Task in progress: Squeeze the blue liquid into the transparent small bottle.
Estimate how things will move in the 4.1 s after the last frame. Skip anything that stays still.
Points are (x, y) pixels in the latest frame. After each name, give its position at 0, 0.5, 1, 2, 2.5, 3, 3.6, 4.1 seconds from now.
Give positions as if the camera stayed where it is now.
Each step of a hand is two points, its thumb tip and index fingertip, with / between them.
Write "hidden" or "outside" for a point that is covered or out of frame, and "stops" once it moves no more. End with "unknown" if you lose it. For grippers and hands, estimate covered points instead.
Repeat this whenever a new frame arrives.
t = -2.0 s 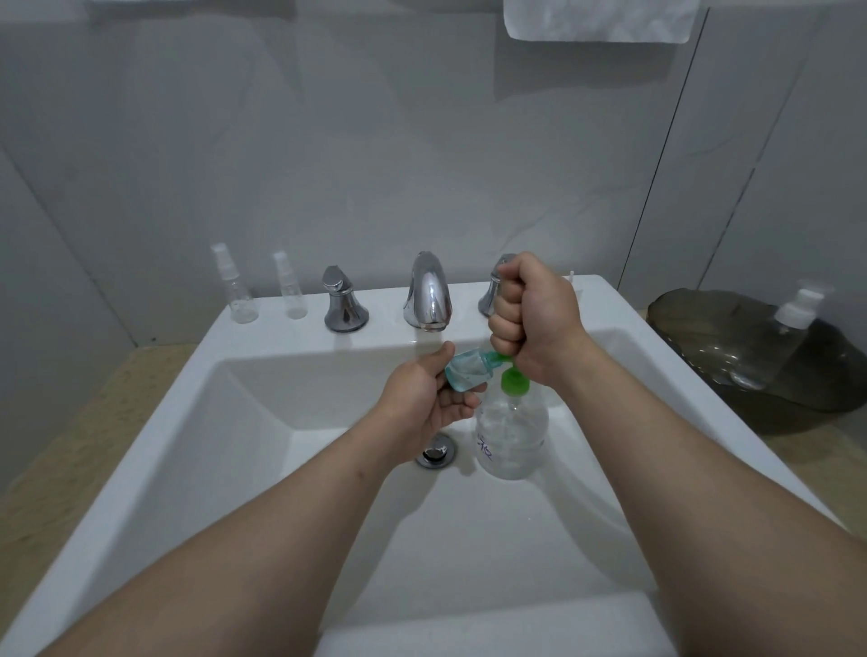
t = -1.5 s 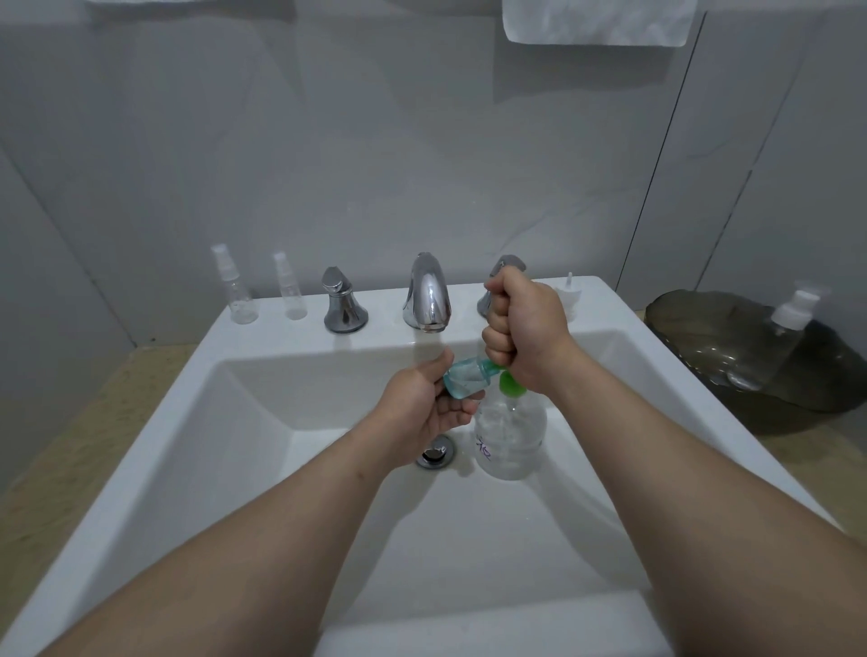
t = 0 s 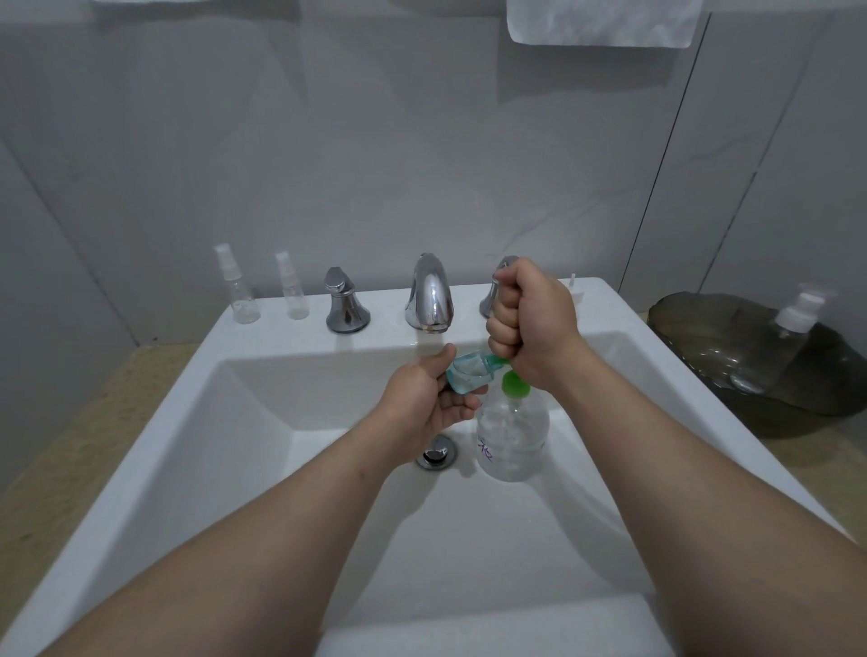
right hand: (498, 280)/(534, 300) (497, 289)/(531, 307) (495, 290)/(530, 307) (491, 291)/(528, 304) (484, 298)/(518, 310) (495, 281)/(530, 297) (490, 293)/(525, 306) (489, 292)/(524, 304)

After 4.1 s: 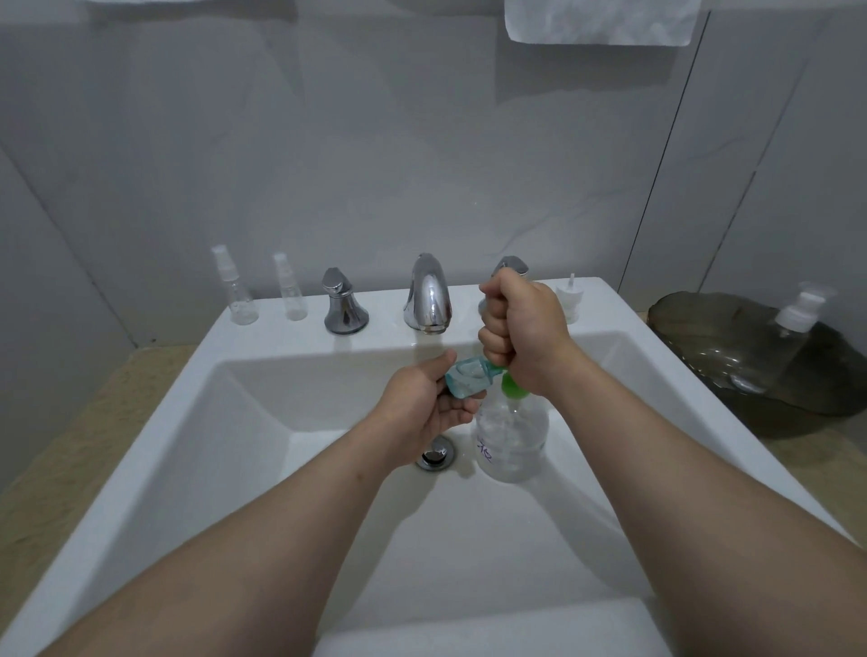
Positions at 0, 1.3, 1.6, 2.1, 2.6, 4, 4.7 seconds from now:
small blue transparent bottle: (469, 377) (471, 370) (469, 372) (469, 380) (468, 373) (463, 386) (448, 383)
left hand: (453, 352)/(478, 377) (454, 346)/(479, 370) (452, 348)/(478, 373) (452, 355)/(481, 382) (452, 349)/(477, 374) (449, 385)/(478, 390) (434, 385)/(465, 388)
right hand: (487, 292)/(523, 305) (490, 282)/(526, 298) (488, 289)/(523, 305) (486, 298)/(522, 309) (490, 289)/(525, 303) (547, 314)/(551, 332) (487, 438)/(502, 378)

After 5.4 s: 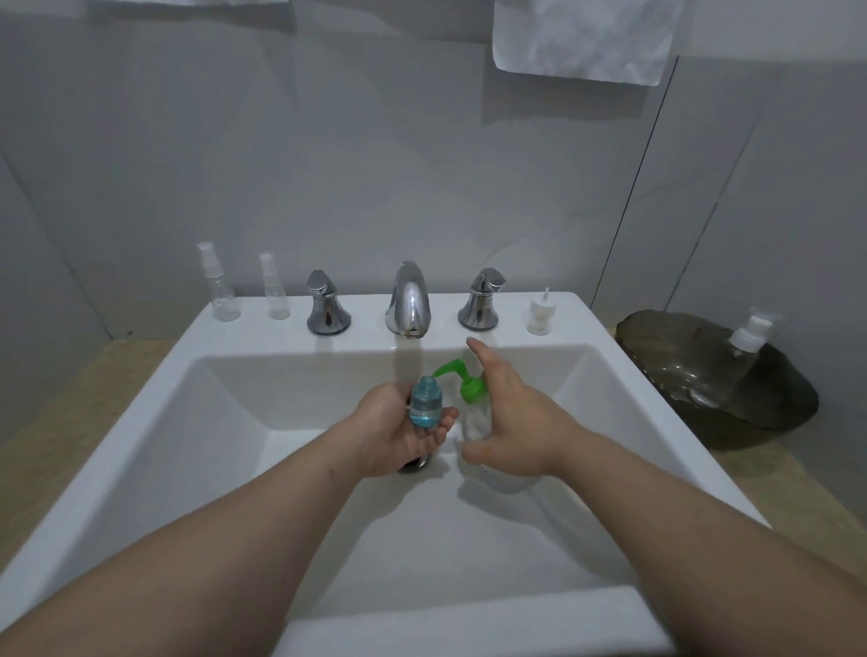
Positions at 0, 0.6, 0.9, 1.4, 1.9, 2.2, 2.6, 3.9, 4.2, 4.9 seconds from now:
right hand: (465, 446)/(470, 337) (457, 450)/(437, 351) (454, 449)/(437, 361) (455, 444)/(439, 359) (452, 449)/(438, 367) (450, 447)/(440, 370) (451, 443)/(431, 353) (453, 438)/(438, 368) (451, 437)/(439, 370) (453, 434)/(437, 359)

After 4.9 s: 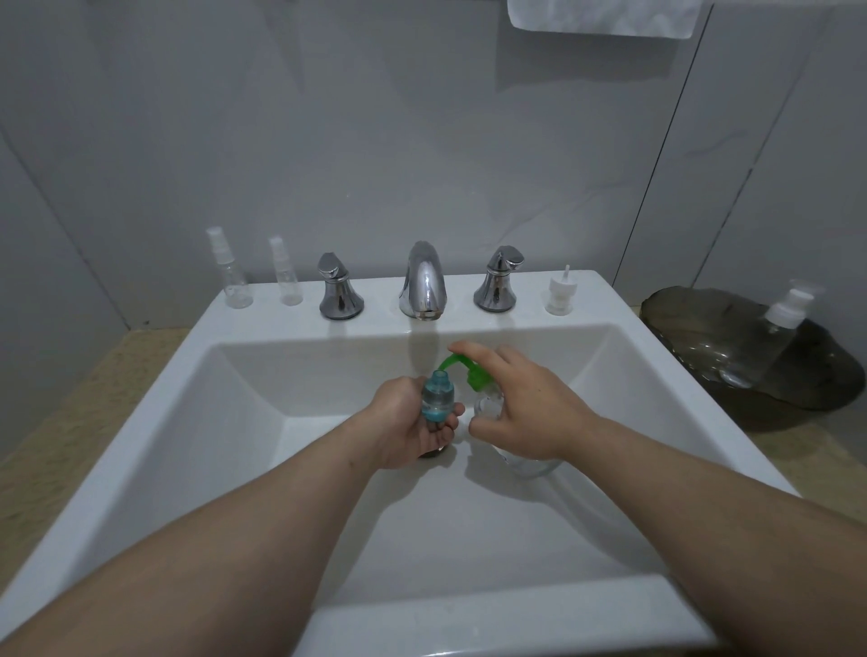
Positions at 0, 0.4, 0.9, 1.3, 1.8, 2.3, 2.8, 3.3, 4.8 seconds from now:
small blue transparent bottle: (436, 397) (437, 397) (437, 398) (437, 398) (436, 397) (437, 398) (437, 398) (438, 397) (456, 375)
clear sanitizer bottle with green pump: (500, 419) (499, 418) (499, 418) (500, 418) (499, 418) (500, 419) (500, 419) (500, 419) (528, 406)
left hand: (427, 386)/(449, 399) (428, 387)/(450, 398) (427, 386)/(450, 398) (427, 385)/(449, 398) (427, 386)/(449, 399) (427, 386)/(449, 399) (427, 384)/(449, 398) (427, 385)/(449, 398) (442, 360)/(469, 379)
right hand: (471, 418)/(453, 342) (470, 420)/(454, 348) (471, 421)/(455, 353) (470, 419)/(452, 345) (470, 419)/(455, 347) (469, 419)/(455, 350) (472, 419)/(452, 345) (472, 420)/(454, 348) (542, 358)/(540, 332)

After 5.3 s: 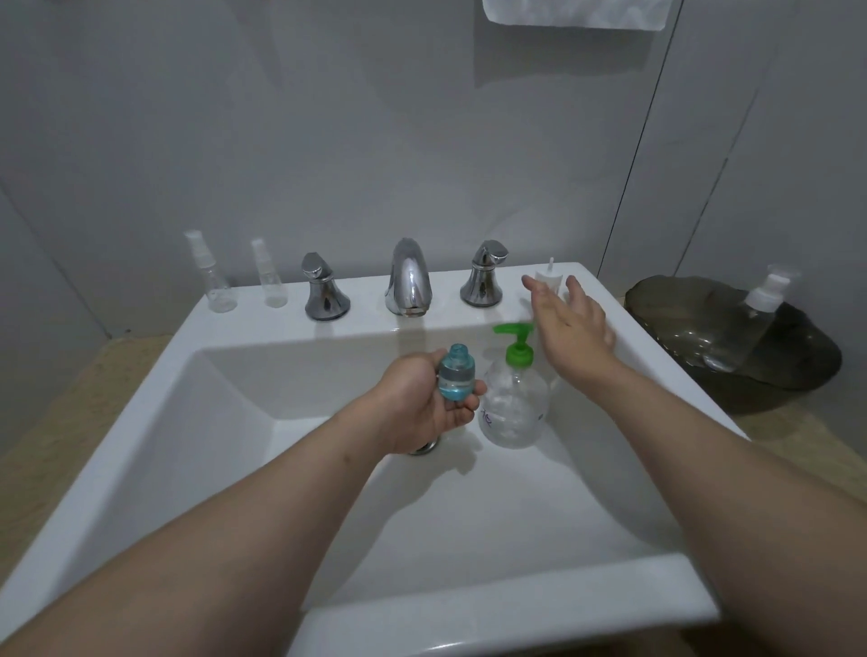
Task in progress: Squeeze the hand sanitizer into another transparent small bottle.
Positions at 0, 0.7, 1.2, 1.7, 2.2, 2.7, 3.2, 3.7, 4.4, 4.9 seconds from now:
small blue transparent bottle: (457, 374) (463, 377) (469, 377) (474, 374) (473, 377) (475, 382) (474, 378) (475, 377) (469, 372) (488, 358)
small white pump cap: (549, 279) (515, 270) (483, 313) (481, 325) (476, 332) (484, 337) (480, 338) (482, 337) (475, 329) (514, 325)
left hand: (441, 355)/(469, 378) (448, 361)/(469, 381) (457, 356)/(478, 379) (469, 348)/(488, 371) (469, 341)/(489, 373) (466, 360)/(493, 376) (469, 342)/(490, 371) (467, 346)/(493, 371) (459, 345)/(486, 367) (474, 329)/(500, 359)
right hand: (532, 288)/(521, 277) (499, 276)/(519, 256) (470, 323)/(473, 314) (468, 333)/(479, 328) (464, 344)/(455, 300) (450, 349)/(464, 318) (469, 328)/(465, 279) (463, 335)/(463, 288) (471, 332)/(465, 303) (486, 313)/(510, 326)

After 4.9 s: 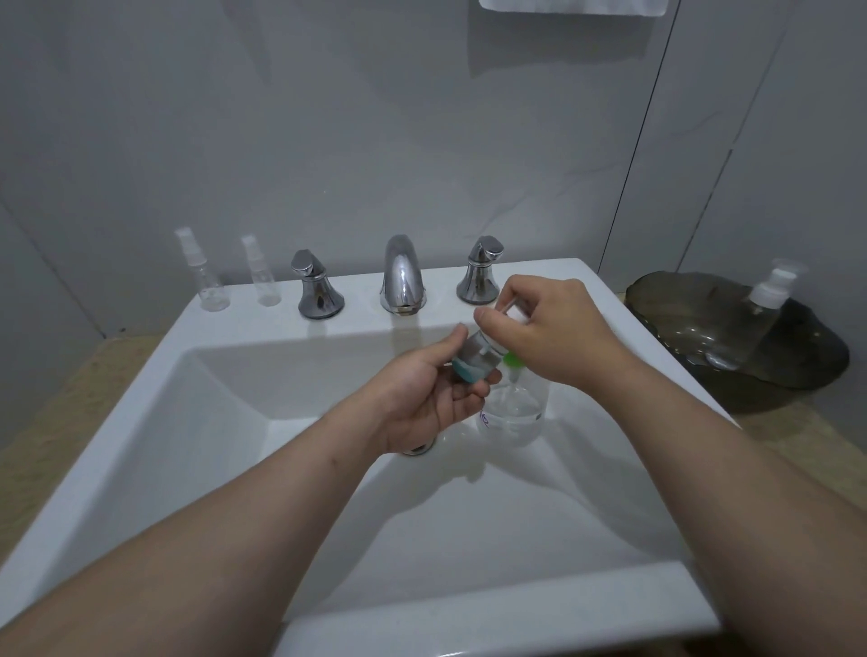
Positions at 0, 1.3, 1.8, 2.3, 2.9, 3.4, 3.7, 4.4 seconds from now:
small blue transparent bottle: (478, 358) (642, 232) (682, 325) (674, 335) stops
small white pump cap: (509, 322) (668, 221) (699, 288) (688, 294) (690, 297) stops
left hand: (469, 327)/(495, 357) (507, 400)/(499, 399) (508, 410)/(500, 404) (502, 411)/(494, 410) (497, 399)/(483, 405) (452, 381)/(430, 399) (386, 418)/(377, 429) (246, 297)/(220, 238)
right hand: (481, 310)/(505, 324) (649, 203)/(684, 187) (693, 291)/(711, 276) (690, 296)/(701, 294) (685, 270)/(705, 239) (469, 225)/(492, 270) (432, 259)/(444, 299) (369, 391)/(411, 397)

